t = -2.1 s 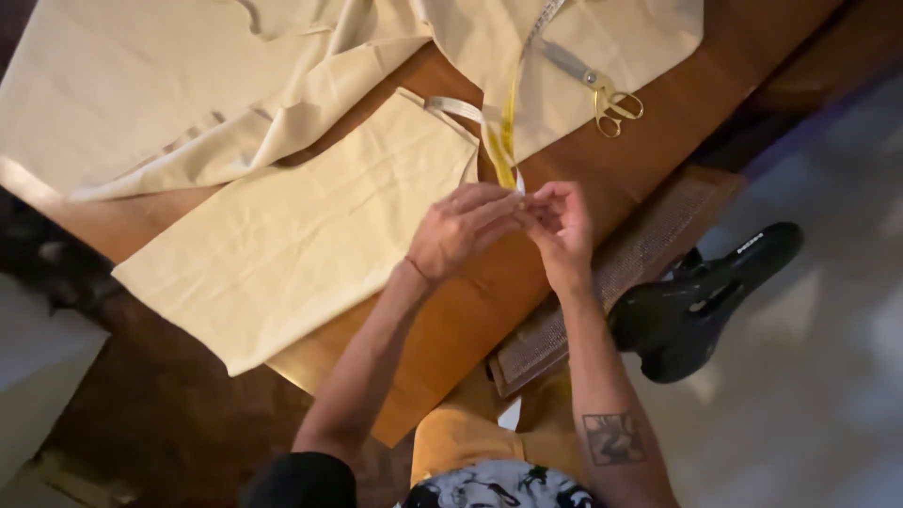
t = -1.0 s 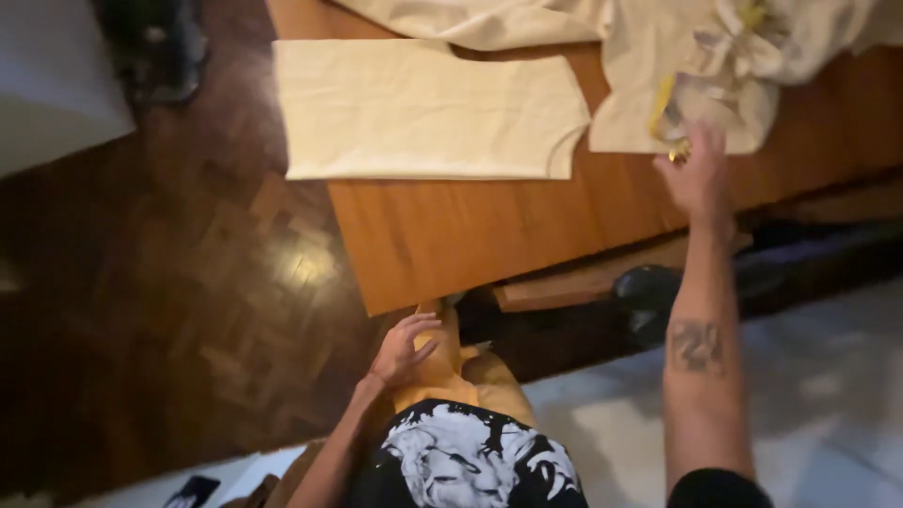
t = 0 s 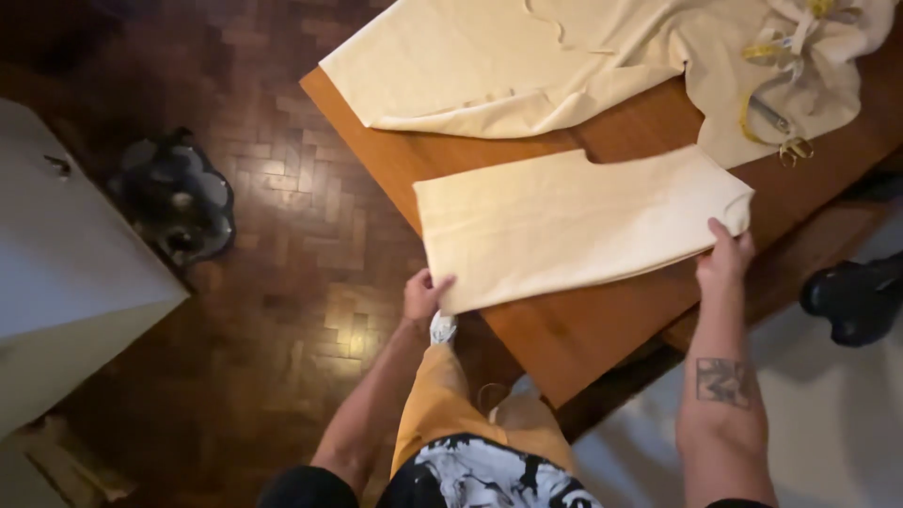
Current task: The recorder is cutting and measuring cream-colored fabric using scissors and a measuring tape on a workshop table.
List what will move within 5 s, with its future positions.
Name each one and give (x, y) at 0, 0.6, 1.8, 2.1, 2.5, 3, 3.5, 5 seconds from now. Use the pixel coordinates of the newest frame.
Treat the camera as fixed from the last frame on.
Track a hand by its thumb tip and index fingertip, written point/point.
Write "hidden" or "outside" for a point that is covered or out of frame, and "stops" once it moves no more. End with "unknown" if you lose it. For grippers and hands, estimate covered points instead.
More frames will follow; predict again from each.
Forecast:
cut cream fabric garment panel: (578, 226) (510, 247) (255, 98) outside outside outside outside hidden
left hand: (455, 279)/(450, 271) (437, 262)/(459, 259) (198, 116)/(224, 95) outside outside outside outside outside
right hand: (707, 218)/(730, 205) (504, 310)/(516, 288) (349, 129)/(385, 88) outside outside outside outside (385, 112)/(396, 136)

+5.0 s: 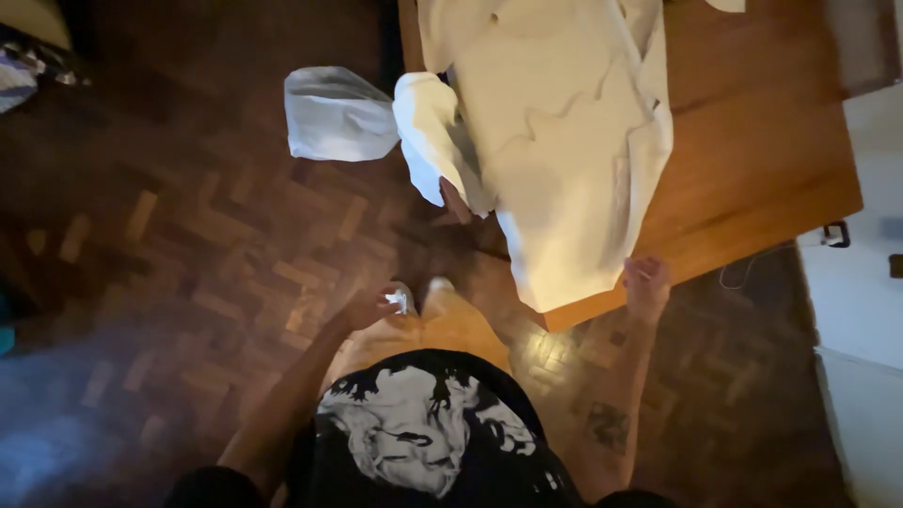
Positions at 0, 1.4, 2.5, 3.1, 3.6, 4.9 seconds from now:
large cream fabric sheet: (557, 134) (603, 146) (648, 119) (584, 120) (616, 93) (617, 92)
cream fabric offcut: hidden hidden (760, 16) (685, 82) (713, 45) (715, 36)
thin cream fabric strip: (567, 109) (604, 219) (704, 105) (672, 123) (650, 135) (650, 135)
left hand: (400, 304)/(398, 285) (595, 220)/(593, 221) (708, 93)/(699, 102) (660, 53)/(652, 49) (703, 7)/(690, 22) (701, 5)/(694, 16)
right hand: (628, 258)/(641, 255) (761, 213)/(778, 201) (815, 88)/(804, 91) outside outside outside

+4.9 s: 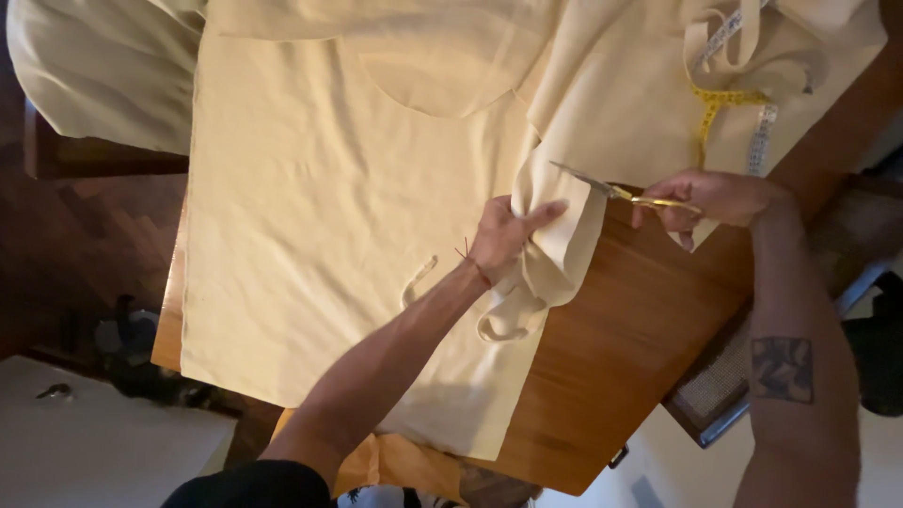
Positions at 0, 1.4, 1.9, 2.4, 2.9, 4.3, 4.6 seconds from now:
large cream fabric sheet: (388, 205) (383, 192) (383, 192) (383, 192) (383, 192) (391, 252) (382, 285)
gold-handled scissors: (618, 192) (559, 181) (497, 222) (498, 232) stops
cream fabric offcut: (547, 254) (521, 261) (473, 288) (675, 268) hidden hidden hidden
thin cream fabric strip: (416, 281) (416, 281) (484, 266) (567, 248) hidden hidden hidden
left hand: (562, 204)/(562, 207) (536, 252)/(523, 251) (457, 253)/(473, 265) (567, 343)/(582, 281) (450, 340)/(447, 304) (198, 368)/(147, 343) (192, 374)/(179, 354)
right hand: (652, 201)/(639, 226) (590, 210)/(583, 216) (505, 274)/(506, 243) (682, 257)/(684, 236) unknown

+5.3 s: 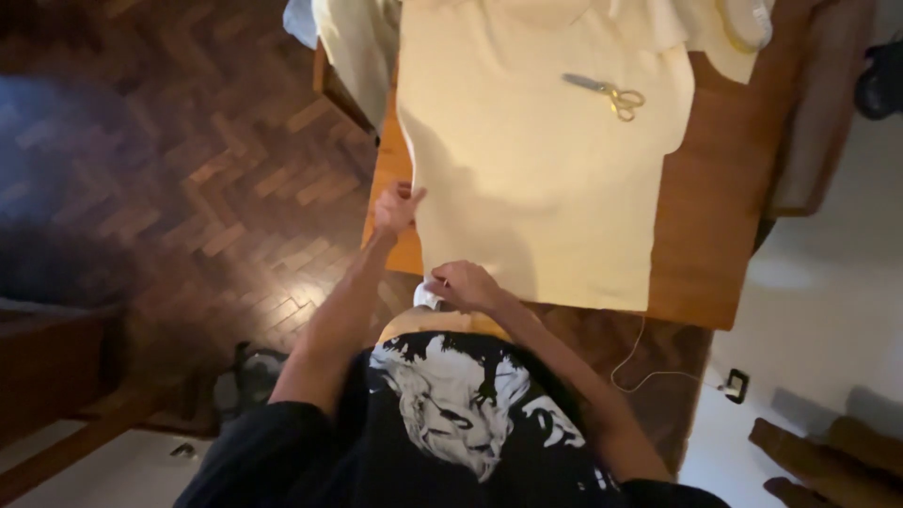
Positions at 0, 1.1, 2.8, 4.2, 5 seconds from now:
large cream fabric sheet: (536, 148) (520, 155) (591, 179) (560, 180) (536, 213)
gold-handled scissors: (608, 93) (415, 230) (634, 285) (607, 285) (579, 296)
left hand: (427, 192)/(419, 193) (408, 29)/(392, 13) (654, 77)/(639, 91) (507, 230)/(529, 194) unknown
right hand: (432, 279)/(440, 279) (425, 228)/(429, 230) (618, 296)/(621, 299) (596, 290)/(600, 297) (568, 303)/(573, 307)

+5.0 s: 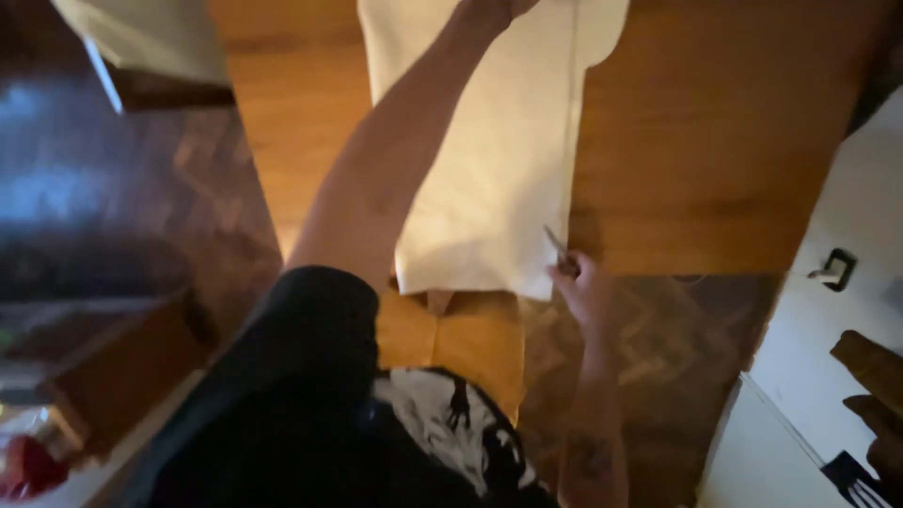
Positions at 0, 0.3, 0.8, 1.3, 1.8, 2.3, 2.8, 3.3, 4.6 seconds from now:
large cream fabric sheet: (494, 148) (502, 136) (500, 118) (498, 111) (499, 102) (499, 103) (493, 109) (480, 119) (470, 121)
gold-handled scissors: (562, 254) (542, 281) (544, 305) (563, 259) (573, 255) (575, 252) (572, 245) (563, 260) (552, 259)
right hand: (547, 266)/(560, 263) (526, 292)/(537, 288) (520, 320)/(523, 313) (546, 271)/(558, 273) (555, 266)/(562, 267) (554, 259)/(562, 254) (551, 256)/(562, 253) (543, 265)/(556, 254) (533, 270)/(547, 262)

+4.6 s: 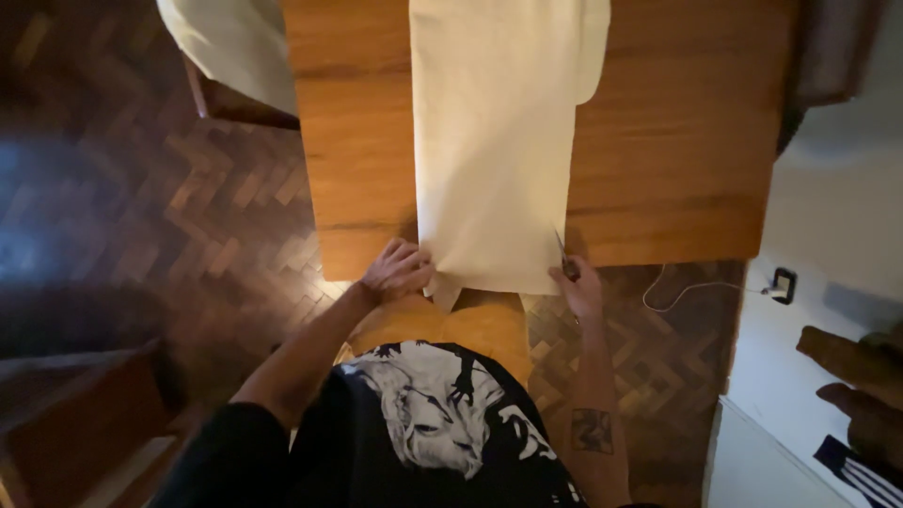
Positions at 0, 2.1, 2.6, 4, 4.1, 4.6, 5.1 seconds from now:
large cream fabric sheet: (497, 141) (504, 123) (493, 143) (496, 93) (493, 88) (486, 70) (476, 44)
gold-handled scissors: (566, 258) (560, 268) (567, 266) (647, 188) stops
left hand: (423, 278)/(430, 267) (559, 17)/outside (440, 244)/(442, 212) (478, 133)/(482, 84) (466, 110)/(465, 53) (475, 39)/outside (463, 26)/outside
right hand: (551, 268)/(560, 263) (548, 273)/(557, 276) (556, 274)/(567, 278) (512, 152)/(543, 114) (483, 153)/(508, 105) (490, 25)/outside (473, 2)/outside

